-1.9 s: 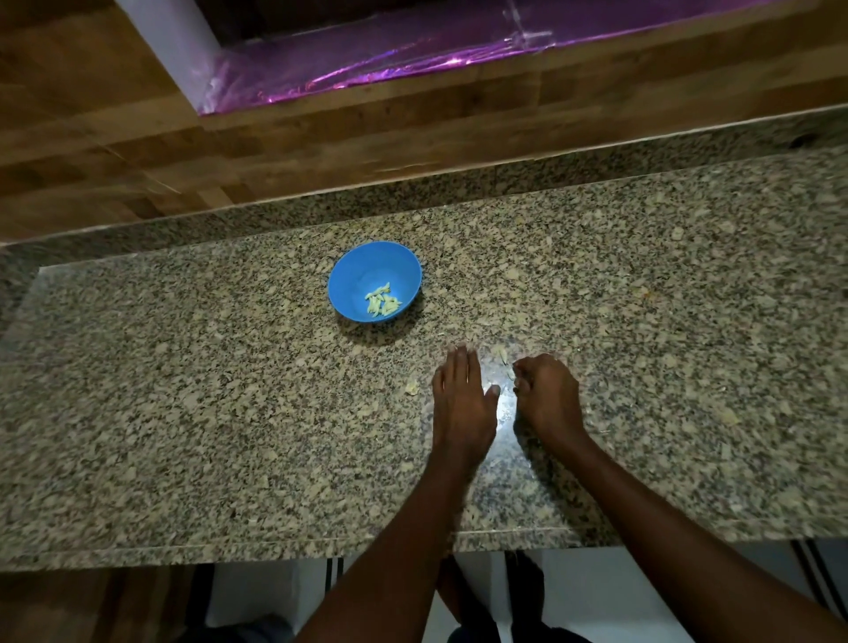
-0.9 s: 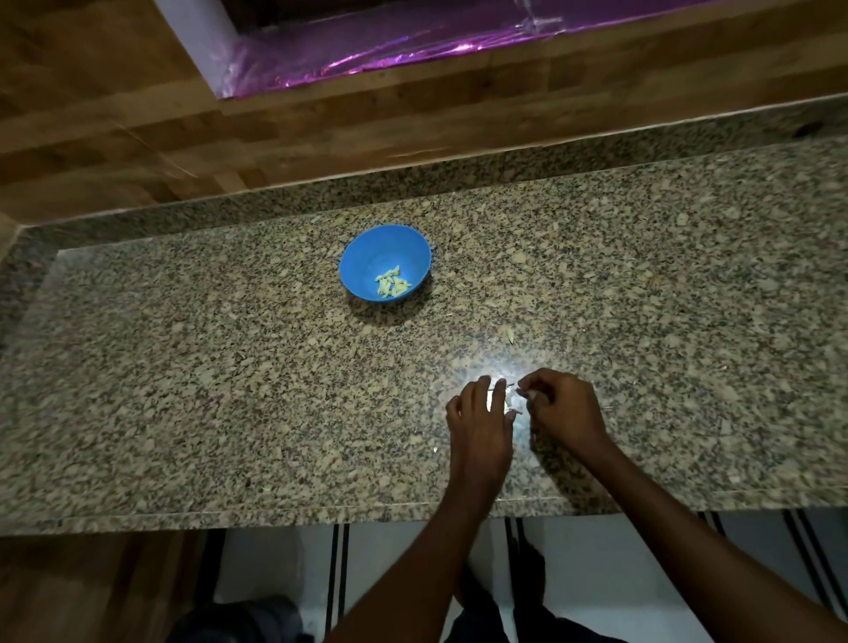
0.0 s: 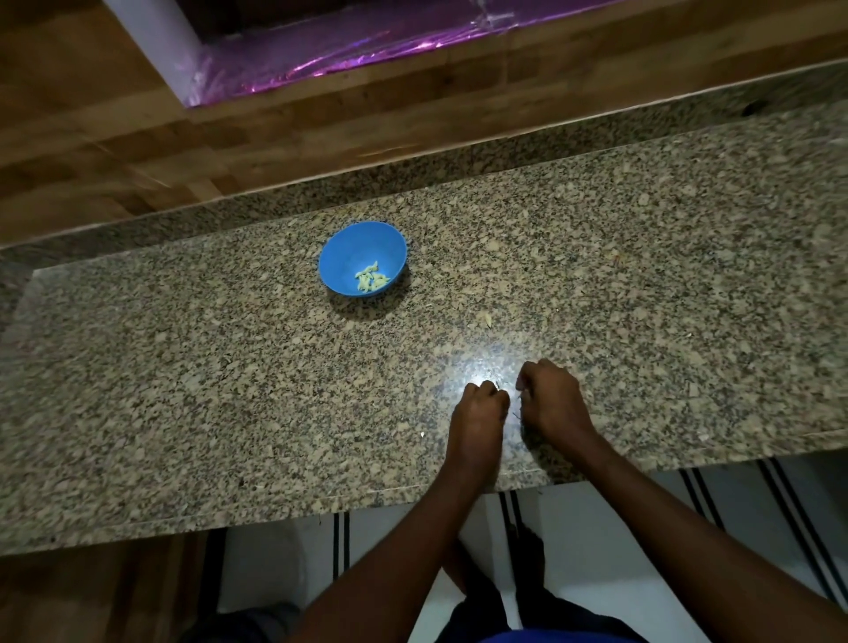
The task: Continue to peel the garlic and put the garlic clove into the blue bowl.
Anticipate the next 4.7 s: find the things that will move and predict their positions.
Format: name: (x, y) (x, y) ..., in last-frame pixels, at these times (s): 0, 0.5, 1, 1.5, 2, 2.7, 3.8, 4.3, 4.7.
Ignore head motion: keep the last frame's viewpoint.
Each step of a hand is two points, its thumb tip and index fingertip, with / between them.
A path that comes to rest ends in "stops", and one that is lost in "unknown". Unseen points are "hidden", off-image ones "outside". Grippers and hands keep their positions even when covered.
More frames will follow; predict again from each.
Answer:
papery white garlic skins: hidden (517, 402) (530, 405) (535, 410) (539, 416) (575, 418) (571, 421) (530, 413) (515, 413)
left hand: (488, 434)/(500, 426) (503, 403)/(507, 398) (495, 379)/(506, 374) (508, 456)/(512, 452) (524, 400)/(537, 393) (528, 454)/(519, 450) (502, 385)/(512, 380) (475, 379)/(459, 344) (463, 326)/(456, 300)
right hand: (533, 398)/(523, 393) (525, 400)/(518, 400) (525, 391)/(521, 389) (555, 401)/(545, 404) (533, 397)/(525, 399) (567, 398)/(556, 403) (562, 399)/(557, 408) (518, 390)/(505, 405) (501, 391)/(488, 406)

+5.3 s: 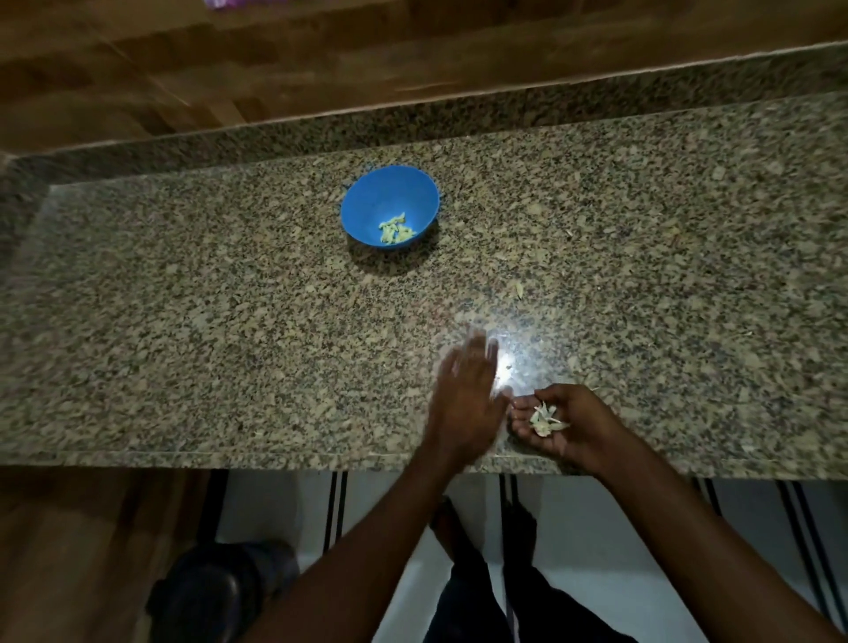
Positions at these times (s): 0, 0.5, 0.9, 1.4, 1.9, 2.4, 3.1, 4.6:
papery white garlic skins: (546, 420) (557, 465) (565, 497) (581, 510) (584, 510) (559, 514) (545, 507) outside
left hand: (500, 387)/(488, 343) (486, 433)/(461, 408) (531, 402)/(516, 359) (605, 419)/(619, 387) (578, 475)/(597, 456) (539, 490)/(559, 464) (501, 443)/(517, 435) outside
right hand: (535, 394)/(514, 408) (543, 438)/(524, 448) (556, 454)/(533, 479) (635, 438)/(541, 491) (654, 436)/(552, 455) (597, 432)/(526, 467) (569, 436)/(521, 465) outside

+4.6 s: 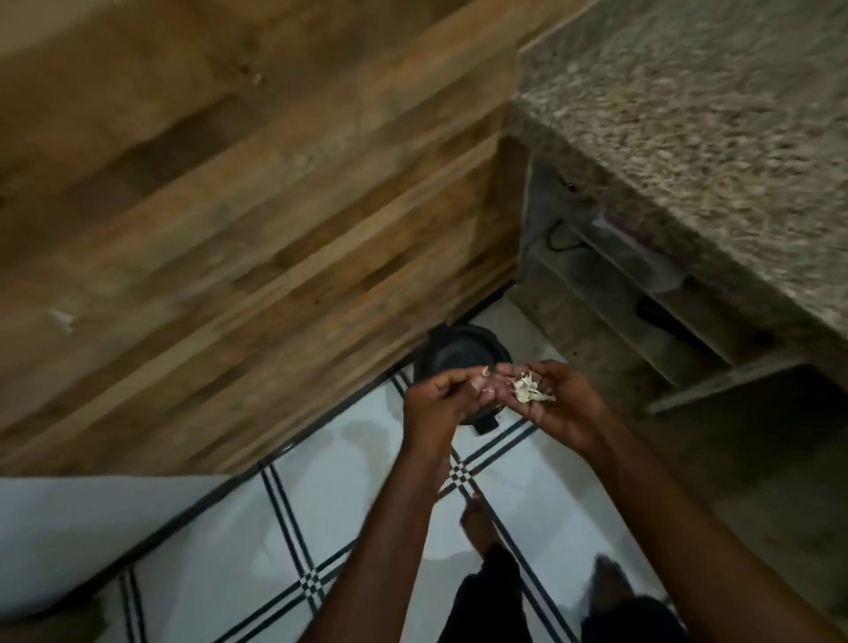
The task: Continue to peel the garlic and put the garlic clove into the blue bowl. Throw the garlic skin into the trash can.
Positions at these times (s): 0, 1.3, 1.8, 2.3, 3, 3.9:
papery white garlic skins: (529, 390) (446, 362) (446, 362) (446, 362) hidden hidden

